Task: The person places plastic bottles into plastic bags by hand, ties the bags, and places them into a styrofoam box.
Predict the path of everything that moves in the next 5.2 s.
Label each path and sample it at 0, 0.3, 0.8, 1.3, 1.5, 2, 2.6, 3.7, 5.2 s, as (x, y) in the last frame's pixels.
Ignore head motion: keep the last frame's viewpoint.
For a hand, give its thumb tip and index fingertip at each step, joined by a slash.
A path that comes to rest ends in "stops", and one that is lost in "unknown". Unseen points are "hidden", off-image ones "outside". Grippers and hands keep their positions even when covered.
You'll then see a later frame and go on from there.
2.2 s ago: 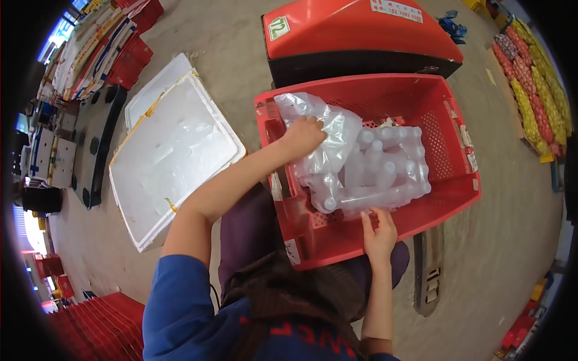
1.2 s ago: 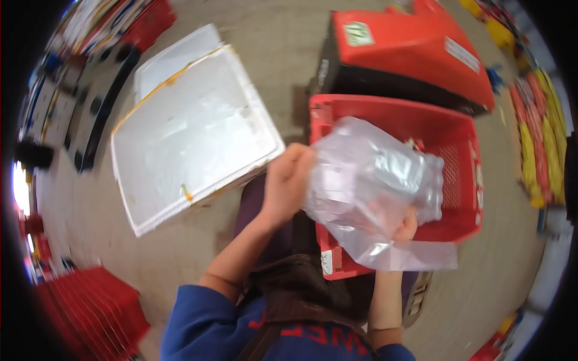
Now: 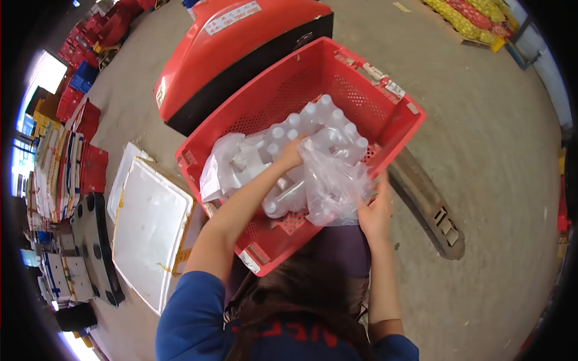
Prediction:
clear plastic bag: (334, 180) (391, 191) (356, 168) (356, 186) (339, 175) (194, 245) (250, 267) (255, 260) (230, 266)
translucent plastic bottle: hidden (310, 155) (242, 149) (315, 167) (349, 179) (203, 248) (240, 272) (252, 266) (227, 271)
left hand: (311, 150)/(308, 140) (321, 146)/(311, 137) (209, 137)/(234, 126) (334, 188)/(318, 159) (347, 193)/(330, 165) (205, 267)/(188, 244) (243, 277)/(231, 273) (251, 280)/(244, 280) (247, 274)/(234, 266)
right hand: (364, 192)/(377, 174) (416, 209)/(419, 202) (393, 169)/(380, 163) (393, 168)/(369, 156) (361, 173)/(374, 138) (226, 228)/(211, 218) (237, 245)/(240, 249) (241, 238)/(244, 238) (224, 242)/(224, 245)

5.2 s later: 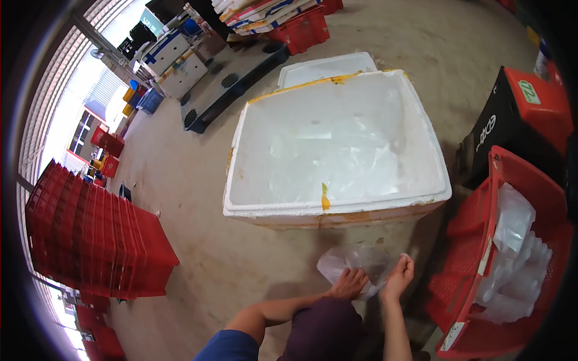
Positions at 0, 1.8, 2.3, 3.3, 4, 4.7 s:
stack of clear plastic bags: (513, 217) (513, 217) (513, 217) (513, 217) (516, 220) (506, 199)
clear plastic bag: (357, 266) (380, 262) (375, 268) (393, 283) stops
translucent plastic bottle: (348, 266) (376, 261) (372, 266) (397, 287) stops
left hand: (361, 293)/(367, 276) (362, 264)/(356, 264) (363, 259)/(368, 258) (489, 253)/(487, 255) (538, 222)/(535, 221) (524, 203)/(524, 196)
right hand: (405, 257)/(399, 258) (359, 266)/(358, 263) (364, 270)/(361, 274) outside (533, 250)/(540, 235) (541, 216)/(534, 204)

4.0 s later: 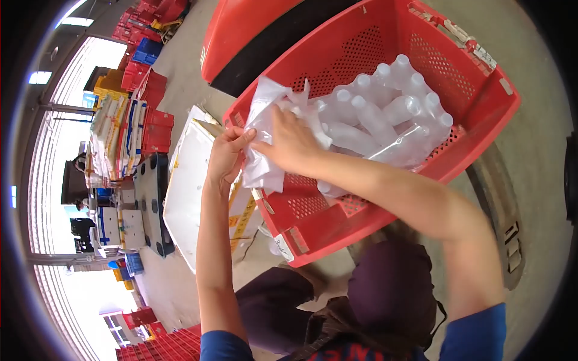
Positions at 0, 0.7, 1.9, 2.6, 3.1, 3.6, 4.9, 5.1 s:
stack of clear plastic bags: (274, 126) (246, 134) (289, 124) stops
clear plastic bag: hidden (243, 142) (405, 22) (395, 47) (189, 222) (233, 263) (298, 260) (269, 265)
translucent plastic bottle: (375, 120) (375, 120) (376, 123) (352, 129) (231, 262) (216, 300) (301, 260) (273, 264)
left hand: (247, 127)/(243, 133) (215, 148)/(212, 145) (365, 107)/(353, 111) (349, 124)/(329, 108) (178, 282)/(187, 246) (201, 306)/(199, 295) (285, 291)/(280, 287) (253, 294)/(249, 291)
right hand: (261, 146)/(281, 114) (243, 123)/(242, 119) (417, 13)/(429, 7) (409, 29)/(398, 34) (156, 274)/(172, 278) (228, 261)/(217, 252) (309, 236)/(313, 233) (266, 249)/(268, 247)

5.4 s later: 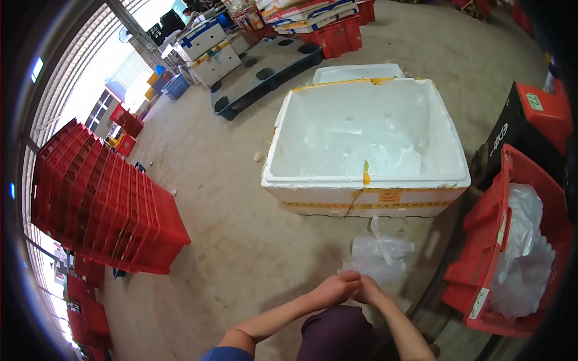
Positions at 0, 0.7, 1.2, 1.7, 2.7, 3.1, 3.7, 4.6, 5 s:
stack of clear plastic bags: (522, 215) (522, 215) (522, 215) (522, 215) (522, 215) (526, 229) (526, 190) (536, 215) (536, 215)
clear plastic bag: (372, 269) (365, 279) (369, 274) (371, 274) (368, 280) (376, 285) stops
translucent plastic bottle: (372, 270) (366, 281) (369, 275) (373, 274) (368, 280) (376, 285) stops
translucent plastic bottle: hidden hidden hidden hidden hidden (524, 262) (524, 262) (522, 261) (544, 270)
left hand: (352, 286)/(357, 283) (369, 282)/(371, 267) (337, 252)/(341, 258) (365, 269)/(365, 265) (357, 238)/(358, 229) (525, 229)/(531, 219) unknown
right hand: (346, 289)/(347, 276) (363, 280)/(364, 283) (384, 277)/(384, 276) (361, 272)/(359, 273) (367, 286)/(372, 285) outside/(413, 343) (513, 212)/(521, 197) unknown

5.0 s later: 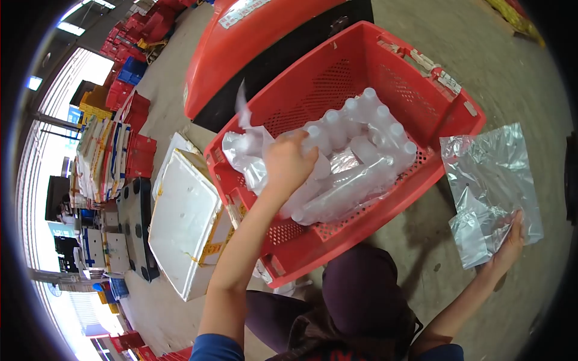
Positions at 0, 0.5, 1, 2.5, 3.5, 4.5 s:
clear plastic bag: (490, 191) (448, 170) (207, 275) (268, 297) (255, 300) (264, 297)
translucent plastic bottle: (307, 176) (194, 248) (199, 303) (265, 301) (253, 302) (264, 297)
left hand: (312, 152)/(301, 138) (158, 256)/(181, 216) (177, 306)/(183, 294) (267, 318)/(260, 320) (236, 310)/(234, 309) (242, 307)/(242, 307)
right hand: (520, 214)/(515, 210) (407, 180)/(400, 163) (200, 288)/(205, 287) (261, 279)/(253, 274) (241, 305)/(244, 308) (258, 294)/(258, 295)

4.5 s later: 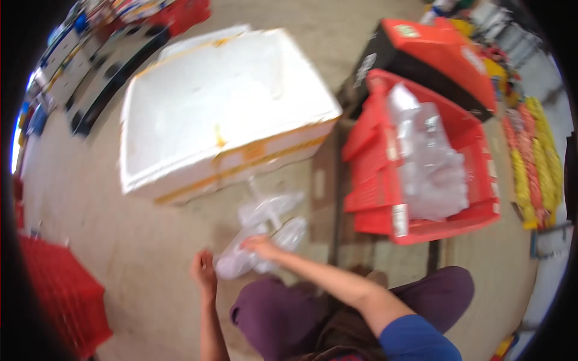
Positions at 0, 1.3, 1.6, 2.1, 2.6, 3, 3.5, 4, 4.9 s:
white styrofoam box: (224, 113) (224, 113) (224, 113) (218, 121) (219, 138) (225, 135) (223, 133) stops
left hand: (209, 255)/(208, 254) (209, 245)/(204, 247) (172, 201)/(140, 190) (190, 210)/(175, 199) (186, 140)/(180, 128) (191, 138)/(186, 124) (189, 183)/(184, 156) (187, 160)/(190, 138) (231, 156)/(240, 133)
right hand: (245, 248)/(242, 248) (254, 259)/(254, 254) (261, 230)/(263, 221) (268, 105)/(282, 106) (265, 110)/(272, 110) (266, 107)/(273, 106) stops

